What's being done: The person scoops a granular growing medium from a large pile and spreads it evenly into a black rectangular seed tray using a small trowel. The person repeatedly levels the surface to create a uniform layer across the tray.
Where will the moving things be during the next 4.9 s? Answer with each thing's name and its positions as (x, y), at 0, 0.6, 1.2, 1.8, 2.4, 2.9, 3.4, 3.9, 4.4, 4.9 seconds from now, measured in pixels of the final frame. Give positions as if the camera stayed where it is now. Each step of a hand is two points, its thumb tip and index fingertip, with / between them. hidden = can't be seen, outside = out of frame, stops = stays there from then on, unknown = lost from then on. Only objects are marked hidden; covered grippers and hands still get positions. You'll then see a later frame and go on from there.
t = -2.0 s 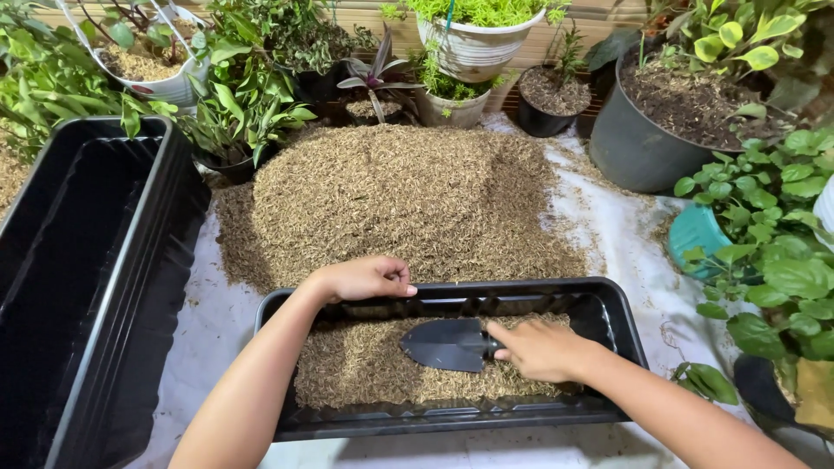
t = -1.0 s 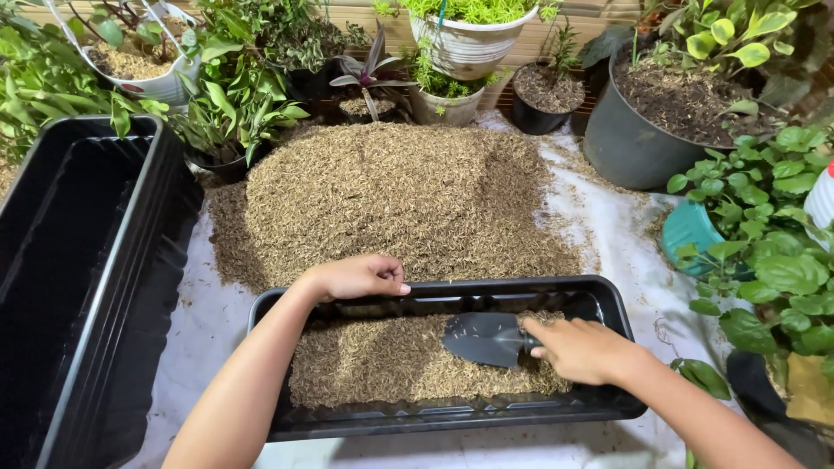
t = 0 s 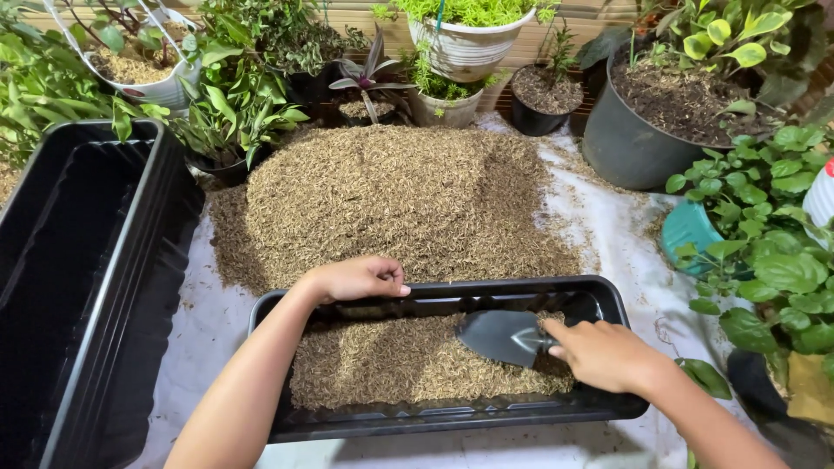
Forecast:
small black garden trowel: (513, 337) (528, 364) (616, 237) (603, 277) (557, 267) (563, 261) (557, 240) (561, 249) (533, 351) (531, 360)
right hand: (556, 348)/(545, 330) (574, 362)/(552, 344) (651, 278)/(667, 275) (636, 295)/(628, 280) (550, 271)/(553, 269) (554, 263)/(559, 259) (590, 251)/(583, 250) (592, 267)/(591, 245) (579, 356)/(572, 334) (582, 369)/(584, 357)

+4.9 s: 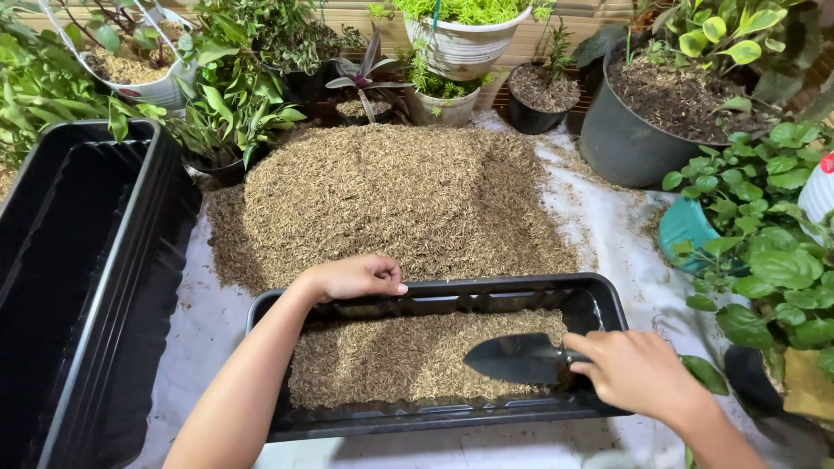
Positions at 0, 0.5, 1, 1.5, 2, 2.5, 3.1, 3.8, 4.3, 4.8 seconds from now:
small black garden trowel: (529, 358) (520, 331) (572, 350) (582, 339) (586, 350) (536, 350) (576, 278) (563, 234) (546, 244) (556, 251)
right hand: (580, 367)/(582, 354) (571, 344)/(575, 337) (628, 360)/(617, 346) (645, 363)/(626, 350) (646, 366)/(641, 365) (587, 361)/(594, 358) (628, 306)/(622, 283) (570, 258)/(577, 250) (542, 254)/(547, 247) (559, 255)/(558, 253)

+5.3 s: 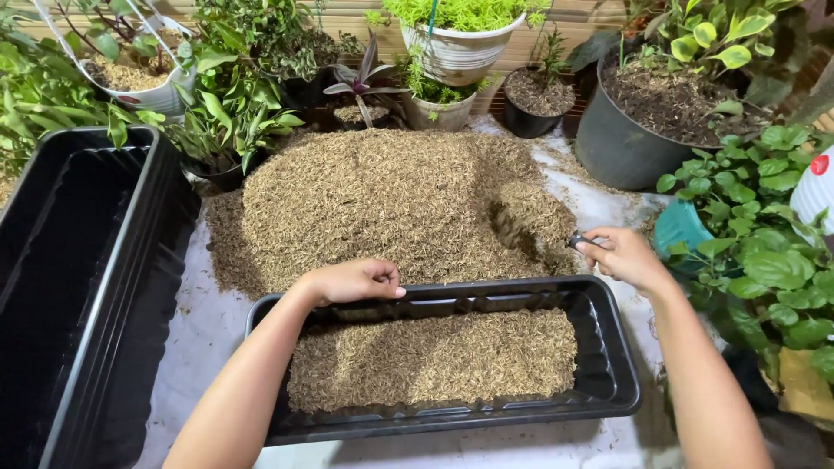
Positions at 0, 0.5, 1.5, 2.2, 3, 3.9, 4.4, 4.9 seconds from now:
small black garden trowel: (553, 228) (522, 252) (362, 342) (355, 371) (350, 372) (403, 352) (412, 371) (384, 354)
right hand: (586, 247)/(578, 244) (568, 272)/(552, 265) (411, 352)/(400, 332) (403, 374)/(399, 361) (396, 378)/(392, 365) (444, 353)/(438, 343) (454, 367)/(442, 361) (427, 359)/(419, 353)

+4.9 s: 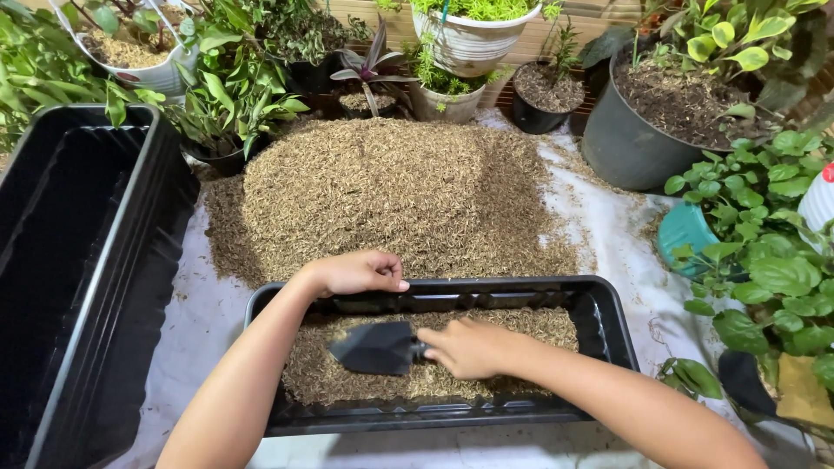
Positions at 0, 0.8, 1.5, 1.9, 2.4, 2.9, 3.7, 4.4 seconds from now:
small black garden trowel: (386, 348) (479, 370) (576, 278) (594, 228) (537, 235) (544, 243) (553, 244) (489, 315)
right hand: (429, 355)/(421, 348) (527, 378)/(514, 363) (639, 298)/(629, 299) (602, 257)/(612, 247) (535, 253)/(540, 244) (545, 257)/(545, 253) (592, 265)/(586, 267) (535, 338)/(530, 315)

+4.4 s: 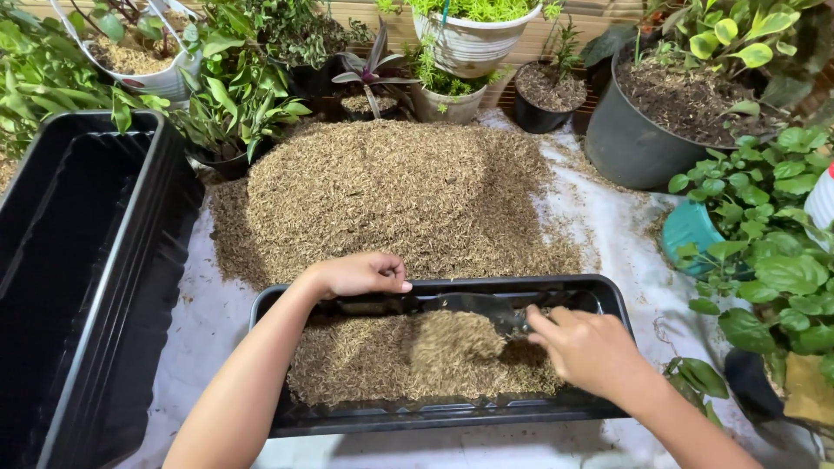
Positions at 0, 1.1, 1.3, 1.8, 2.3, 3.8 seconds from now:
small black garden trowel: (493, 314) (430, 360) (440, 340) (482, 369) (537, 356) (461, 359)
right hand: (538, 337)/(533, 314) (456, 363)/(462, 347) (478, 345)/(479, 333) (524, 375)/(522, 356) (580, 367)/(575, 342) (488, 381)/(473, 328)

